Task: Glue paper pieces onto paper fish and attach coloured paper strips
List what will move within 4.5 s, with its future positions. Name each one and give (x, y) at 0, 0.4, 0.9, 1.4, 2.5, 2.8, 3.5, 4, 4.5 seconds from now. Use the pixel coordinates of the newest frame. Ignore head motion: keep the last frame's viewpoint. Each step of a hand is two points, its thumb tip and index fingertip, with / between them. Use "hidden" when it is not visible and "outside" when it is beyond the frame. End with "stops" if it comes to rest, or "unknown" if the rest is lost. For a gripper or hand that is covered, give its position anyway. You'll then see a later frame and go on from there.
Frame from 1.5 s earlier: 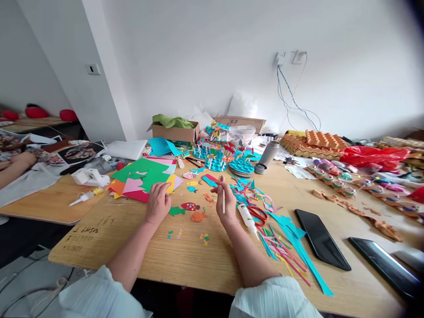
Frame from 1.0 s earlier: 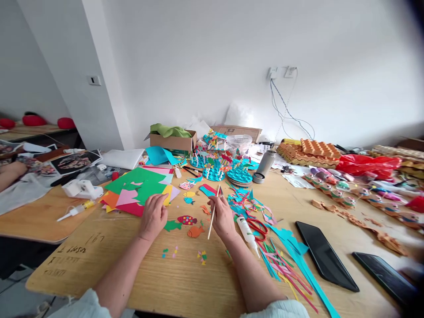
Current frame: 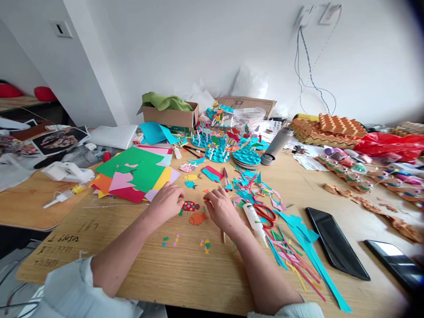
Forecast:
red polka-dot paper fish: (190, 206) (189, 206) (188, 206) (189, 206) (194, 202) (192, 195) (189, 205) (191, 205) (194, 207)
left hand: (180, 201)/(184, 201) (179, 205)/(182, 202) (181, 206)/(182, 203) (181, 206)/(181, 202) (187, 204)/(185, 200) (188, 200)/(185, 193) (193, 199)/(190, 201) (193, 202)/(191, 204) (195, 206)/(193, 209)
right hand: (207, 200)/(203, 202) (203, 203)/(202, 206) (200, 205)/(199, 208) (203, 201)/(199, 202) (206, 187)/(206, 190) (200, 195)/(202, 191) (193, 204)/(197, 195) stops

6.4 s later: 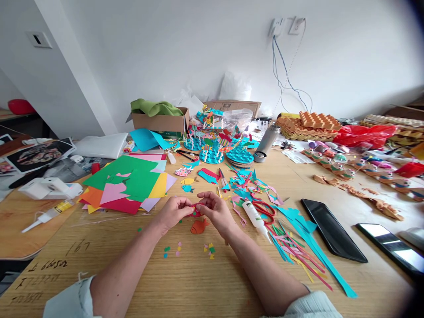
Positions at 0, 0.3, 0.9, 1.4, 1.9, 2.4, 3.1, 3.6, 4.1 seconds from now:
red polka-dot paper fish: (197, 210) (196, 210) (195, 202) (200, 202) (198, 201) (200, 196) (191, 165) (187, 167) (186, 168)
left hand: (196, 210)/(194, 213) (195, 208)/(192, 212) (191, 203)/(189, 205) (194, 205)/(192, 207) (191, 203)/(189, 206) (180, 184)/(182, 194) (180, 191)/(180, 194) (181, 194)/(184, 195) (176, 191)/(178, 189)
right hand: (194, 207)/(198, 198) (196, 203)/(200, 197) (197, 202)/(200, 196) (194, 205)/(200, 195) (206, 195)/(208, 191) (210, 191)/(213, 187) (197, 162)/(202, 161) (188, 159)/(191, 160) (194, 165)/(192, 162)

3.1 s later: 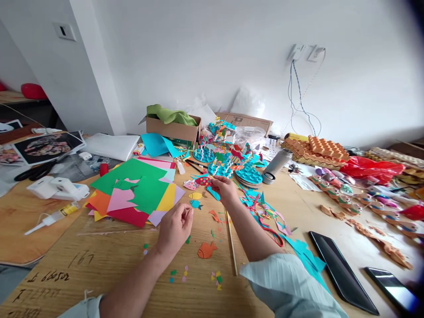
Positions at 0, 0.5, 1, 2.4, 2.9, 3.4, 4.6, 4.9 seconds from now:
red polka-dot paper fish: (203, 181) (195, 179) stops
orange paper fish: (206, 251) (206, 251) (206, 251) (206, 251) (207, 250) (203, 244) stops
left hand: (192, 210)/(191, 213) (192, 214)/(194, 214) (187, 210)/(190, 207) (169, 208)/(166, 199) (172, 213)/(172, 202) (178, 215)/(179, 203) stops
right hand: (210, 179)/(214, 178) (198, 171)/(200, 172) (204, 179)/(201, 175) (241, 225)/(240, 216) (224, 254)/(214, 259) (213, 259)/(202, 253) (229, 234)/(238, 244) (233, 237)/(238, 246)

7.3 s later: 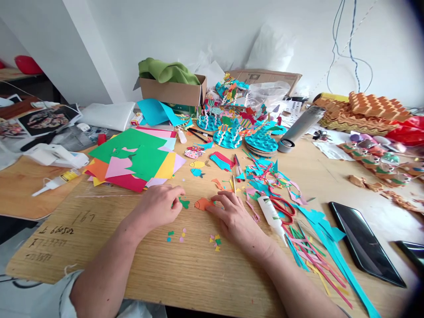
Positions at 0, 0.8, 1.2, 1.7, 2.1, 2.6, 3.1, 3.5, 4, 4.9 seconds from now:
left hand: (175, 198)/(184, 197) (179, 202)/(193, 199) (179, 196)/(193, 192) (172, 184)/(181, 171) (173, 184)/(181, 171) (175, 183)/(182, 171) (170, 183)/(180, 169) (170, 183)/(180, 170) (170, 183)/(180, 170) (183, 182)/(181, 167)
right hand: (220, 214)/(204, 209) (219, 217)/(204, 214) (229, 208)/(212, 202) (246, 200)/(237, 189) (277, 191)/(275, 182) (285, 159)/(285, 152) (204, 163)/(201, 160) (200, 168)/(201, 162) (200, 168)/(200, 165) (199, 171)/(201, 167)

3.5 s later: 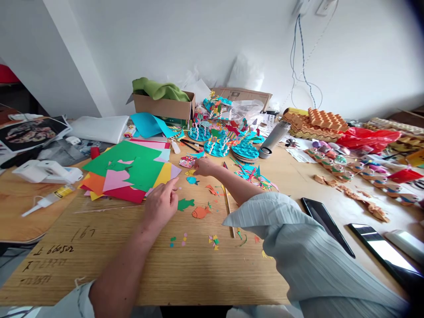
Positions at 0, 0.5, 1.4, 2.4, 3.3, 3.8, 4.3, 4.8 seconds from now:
yellow paper fish: (192, 172) (192, 173) (191, 177) (200, 204) (212, 223) (206, 224) stops
left hand: (170, 192)/(179, 179) (170, 192)/(179, 179) (183, 190)/(179, 177) (194, 205)/(193, 205) (197, 217)/(200, 219) (187, 206)/(195, 207) (187, 209)/(200, 211) (186, 209)/(199, 209)
right hand: (194, 176)/(195, 170) (194, 176)/(195, 173) (196, 179)/(197, 175) (207, 204)/(206, 197) (218, 219)/(216, 214) (213, 219)/(211, 216) (214, 216)/(210, 212) (218, 216)/(206, 220)

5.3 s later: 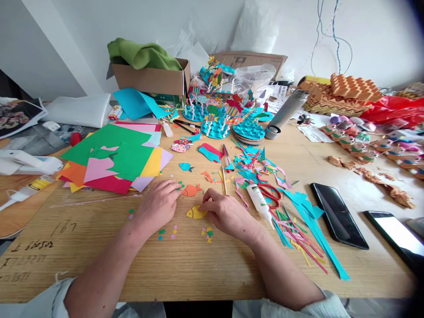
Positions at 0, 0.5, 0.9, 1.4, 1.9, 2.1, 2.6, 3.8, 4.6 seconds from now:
white glue bottle: (259, 203) (259, 203) (259, 203) (259, 203) (259, 203) (259, 203) (259, 203) (228, 176) (232, 191)
left hand: (172, 196)/(185, 192) (175, 199)/(192, 195) (178, 196)/(191, 191) (181, 193)/(197, 184) (186, 198)/(197, 199) (186, 199)/(196, 201) (186, 198)/(199, 199) (188, 205)/(192, 207) (192, 214)/(199, 217)
right hand: (210, 210)/(200, 213) (216, 193)/(202, 187) (239, 180)/(233, 171) (358, 257)/(350, 248) (282, 248)/(275, 241) (300, 244)/(296, 237) (296, 233)/(292, 227) (225, 185)/(225, 176) (233, 193)/(229, 187)

